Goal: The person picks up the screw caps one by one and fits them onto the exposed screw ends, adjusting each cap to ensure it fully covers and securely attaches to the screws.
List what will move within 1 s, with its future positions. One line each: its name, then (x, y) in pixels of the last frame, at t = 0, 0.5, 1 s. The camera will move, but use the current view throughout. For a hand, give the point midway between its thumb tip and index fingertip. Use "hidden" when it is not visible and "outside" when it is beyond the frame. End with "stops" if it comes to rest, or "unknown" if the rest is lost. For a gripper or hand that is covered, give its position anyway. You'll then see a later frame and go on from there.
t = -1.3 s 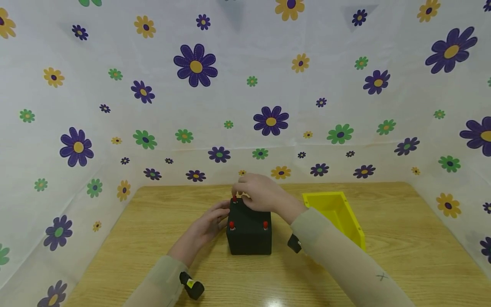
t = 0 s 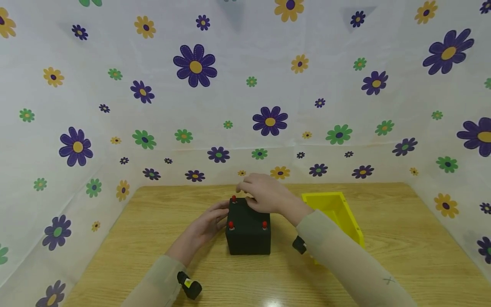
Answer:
right hand: (234, 192) (241, 193) (251, 195)

